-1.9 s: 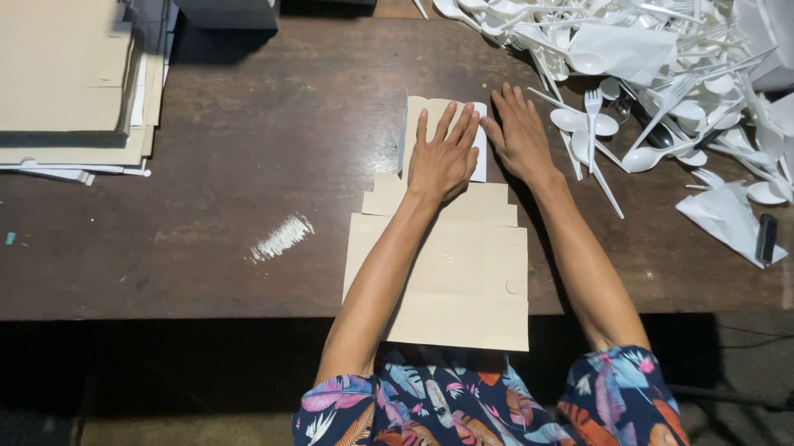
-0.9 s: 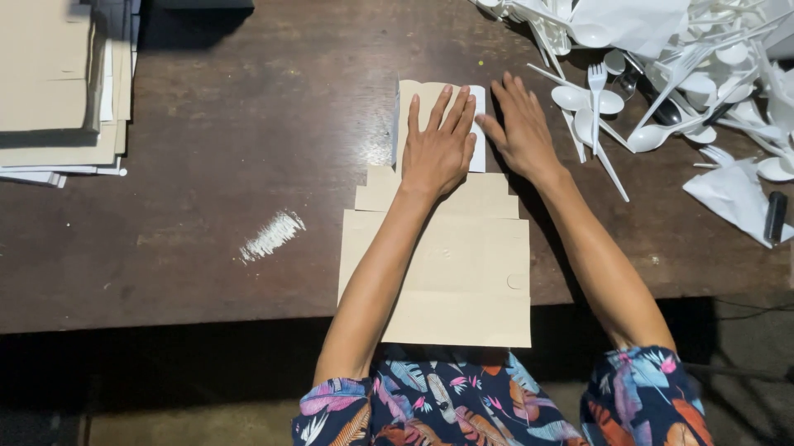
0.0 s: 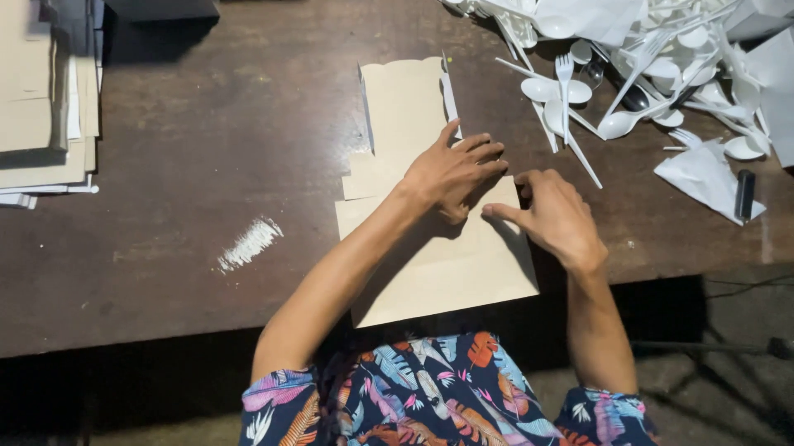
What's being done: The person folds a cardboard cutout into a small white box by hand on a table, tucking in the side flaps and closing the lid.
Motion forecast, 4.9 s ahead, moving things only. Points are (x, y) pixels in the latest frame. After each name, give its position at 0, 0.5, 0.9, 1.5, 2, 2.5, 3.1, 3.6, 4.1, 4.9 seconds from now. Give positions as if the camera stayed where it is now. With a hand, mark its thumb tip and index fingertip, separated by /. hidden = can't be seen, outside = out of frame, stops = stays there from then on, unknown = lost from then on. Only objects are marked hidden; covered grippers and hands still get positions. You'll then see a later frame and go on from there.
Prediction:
cardboard box cutout, tan inside and white outside: (429, 213) (430, 216) (413, 215) (409, 205) (407, 199) (409, 203) (409, 201) (414, 202) (412, 190) (414, 185)
left hand: (463, 205)/(510, 163) (478, 171)/(493, 151) (441, 203)/(439, 182) (443, 218)/(446, 172) (444, 219)/(442, 168) (434, 222)/(439, 161) (445, 223)/(442, 165) (446, 223)/(445, 166) (442, 209)/(443, 151) (463, 252)/(457, 189)
right hand: (488, 208)/(520, 184) (490, 193)/(496, 178) (452, 230)/(447, 207) (443, 144)/(468, 115) (455, 233)/(479, 175) (440, 143)/(470, 97) (458, 252)/(475, 195) (458, 151)/(476, 141) (488, 280)/(502, 237) (473, 207)/(485, 166)

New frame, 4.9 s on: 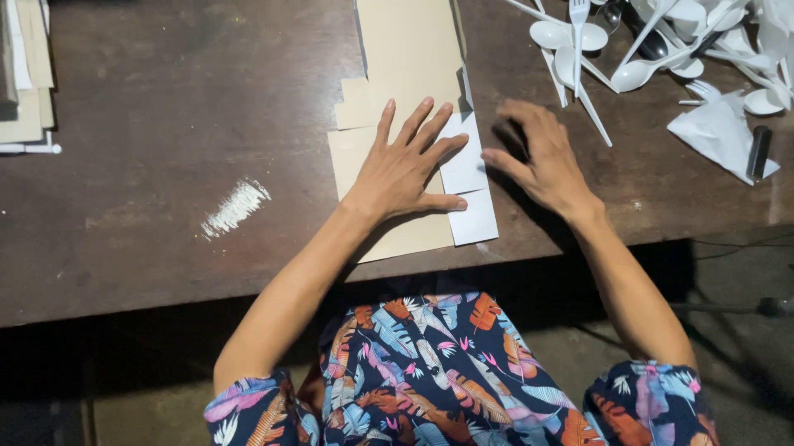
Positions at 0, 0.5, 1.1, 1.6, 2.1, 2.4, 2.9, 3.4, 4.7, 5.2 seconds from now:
cardboard box cutout, tan inside and white outside: (419, 134) (419, 132) (420, 129) (413, 132) (403, 132) (415, 126) (420, 125) (422, 125) (421, 121) (420, 117)
left hand: (472, 207)/(466, 139) (471, 205)/(463, 137) (470, 208)/(464, 139) (465, 217)/(467, 129) (317, 165)/(313, 127) (342, 163)/(336, 120) (402, 165)/(338, 93) (407, 161)/(386, 89) (378, 88)/(309, 46) (397, 184)/(327, 100)
right hand: (484, 158)/(497, 112) (482, 226)/(499, 162) (477, 164)/(511, 103) (478, 251)/(497, 174) (385, 153)/(381, 105) (375, 150)/(388, 102) (407, 109)/(398, 88) (407, 128)/(397, 90) (396, 133)/(388, 88) (394, 131)/(388, 87)

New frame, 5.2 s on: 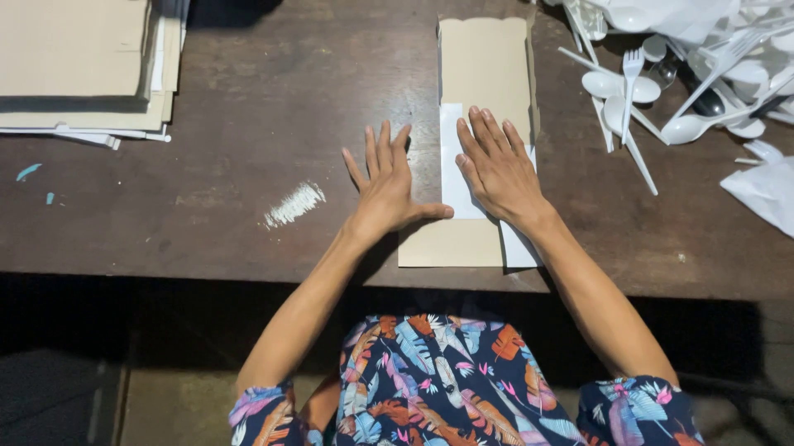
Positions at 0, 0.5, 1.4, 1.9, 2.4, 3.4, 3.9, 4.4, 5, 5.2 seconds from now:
cardboard box cutout, tan inside and white outside: (486, 149) (488, 149) (486, 149) (483, 147) (481, 146) (470, 142) (473, 140) stops
left hand: (455, 207)/(403, 126) (452, 115)/(375, 62) (444, 114)/(366, 53) (446, 218)/(397, 128) (426, 201)/(436, 209) (441, 204)/(434, 184) (440, 215)/(436, 171) (444, 198)/(431, 171) (449, 269)/(435, 167) (460, 194)/(426, 157)
right hand: (460, 159)/(459, 119) (461, 158)/(460, 118) (456, 157)/(457, 123) (453, 155)/(455, 122) (450, 152)/(453, 120) (474, 199)/(469, 146) (451, 213)/(454, 163) (451, 214)/(455, 165) (452, 212)/(456, 162) (471, 195)/(465, 155)

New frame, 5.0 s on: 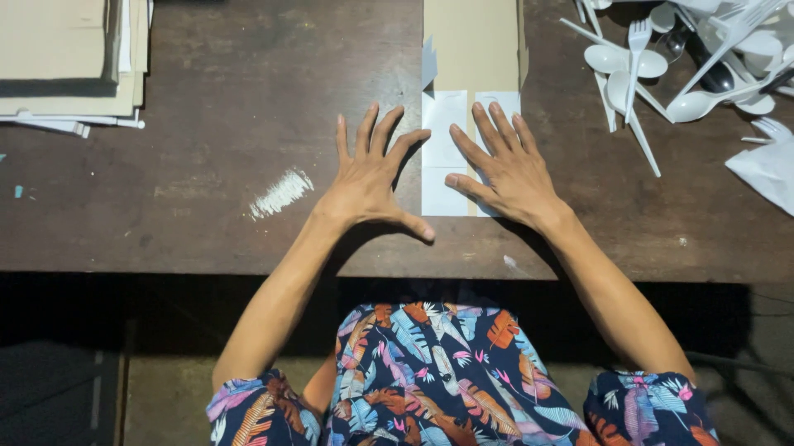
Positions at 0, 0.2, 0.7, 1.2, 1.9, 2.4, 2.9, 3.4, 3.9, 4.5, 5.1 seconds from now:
cardboard box cutout, tan inside and white outside: (471, 99) (471, 96) (471, 98) (471, 94) (481, 75) stops
left hand: (443, 238)/(428, 132) (454, 159)/(418, 121) (433, 132)/(405, 78) (513, 243)/(487, 231) (542, 129)/(528, 129) (542, 127)/(541, 129) (539, 127)/(538, 138) (545, 129)/(544, 136) (549, 130)/(547, 137) (549, 124)/(542, 135) (552, 125)/(539, 121)
right hand: (446, 180)/(450, 127) (466, 160)/(459, 119) (492, 146)/(510, 92) (543, 129)/(552, 111) (551, 133)/(558, 112) (547, 132)/(560, 112) (547, 124)/(565, 114) (551, 123)/(563, 116) (551, 124)/(566, 116) (550, 132)/(563, 124) (553, 141)/(552, 128)

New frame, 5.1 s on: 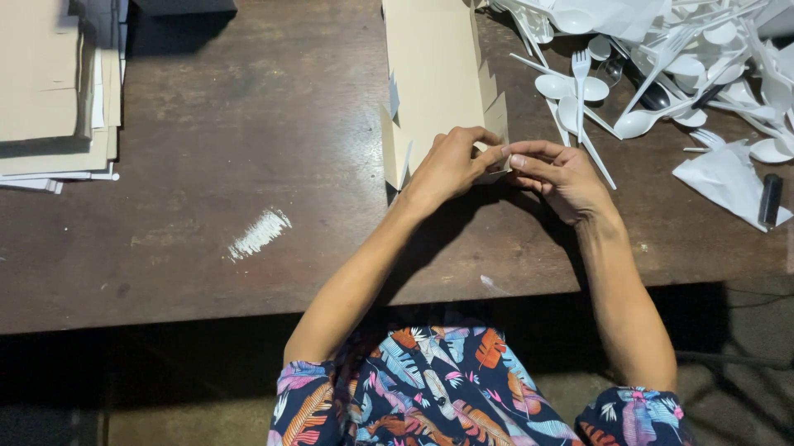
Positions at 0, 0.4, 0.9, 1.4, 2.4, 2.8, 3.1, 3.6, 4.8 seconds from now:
cardboard box cutout, tan inside and white outside: (440, 104) (441, 107) (435, 117) (429, 112) (422, 115) (425, 115) (431, 114) (432, 110) (445, 108)
left hand: (509, 148)/(498, 144) (505, 149)/(501, 125) (388, 180)/(378, 179) (387, 177)/(388, 180) (393, 184)/(394, 190) (398, 179)/(400, 188) (403, 173)/(386, 181) (412, 178)/(390, 172) (507, 73)/(479, 62)
right hand: (513, 161)/(513, 150) (519, 155)/(525, 139) (405, 173)/(406, 147) (402, 171)/(403, 143) (400, 175)/(393, 143) (397, 175)/(388, 146) (407, 177)/(402, 144) (412, 177)/(407, 147) (501, 117)/(506, 125)

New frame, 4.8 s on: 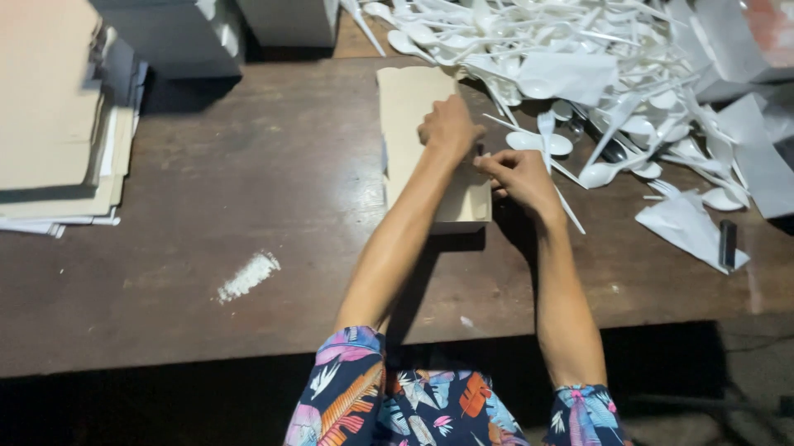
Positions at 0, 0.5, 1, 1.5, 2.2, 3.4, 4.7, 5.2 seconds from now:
left hand: (482, 125)/(458, 116) (462, 144)/(457, 140) (463, 163)/(463, 151) (466, 165)/(458, 156) (467, 166)/(454, 163) (422, 166)/(416, 162) (380, 151)/(386, 160) (382, 158)/(385, 170)
right hand: (477, 161)/(482, 169) (483, 153)/(482, 164) (475, 149)/(473, 160) (473, 151)/(473, 160) (479, 158)/(476, 159) (483, 145)/(492, 135) (397, 155)/(412, 148) (393, 152)/(407, 146)

